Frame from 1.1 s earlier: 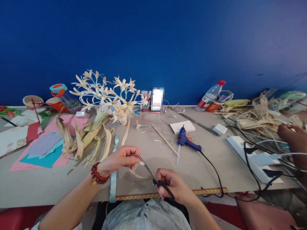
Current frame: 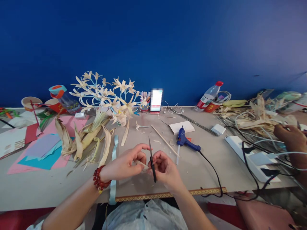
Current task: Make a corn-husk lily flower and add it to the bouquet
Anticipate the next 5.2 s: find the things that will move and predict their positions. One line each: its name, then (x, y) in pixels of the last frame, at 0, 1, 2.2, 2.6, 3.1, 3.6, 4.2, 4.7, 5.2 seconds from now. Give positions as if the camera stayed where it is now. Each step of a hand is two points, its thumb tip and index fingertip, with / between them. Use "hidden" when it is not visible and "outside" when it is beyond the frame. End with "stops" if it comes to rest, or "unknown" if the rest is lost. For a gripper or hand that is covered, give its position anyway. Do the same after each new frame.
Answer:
black-handled scissors: (152, 160) (159, 156) (152, 177) (151, 176) (152, 176) (153, 176) (153, 176) (158, 163) (158, 156)
small pale corn-husk strip: (142, 164) (148, 158) (143, 153) (143, 153) (143, 153) (143, 154) (143, 155) (143, 158) (146, 164)
left hand: (143, 166)/(152, 151) (150, 165)/(148, 172) (144, 159)/(143, 163) (145, 160)/(144, 164) (145, 161)/(144, 164) (144, 161)/(143, 165) (144, 161)/(142, 165) (143, 161)/(141, 165) (146, 161)/(144, 163)
right hand: (146, 174)/(154, 160) (152, 165)/(158, 150) (149, 189)/(154, 176) (148, 188)/(154, 176) (146, 185)/(154, 177) (148, 186)/(156, 177) (148, 184)/(157, 176) (151, 171)/(157, 161) (149, 165)/(152, 152)

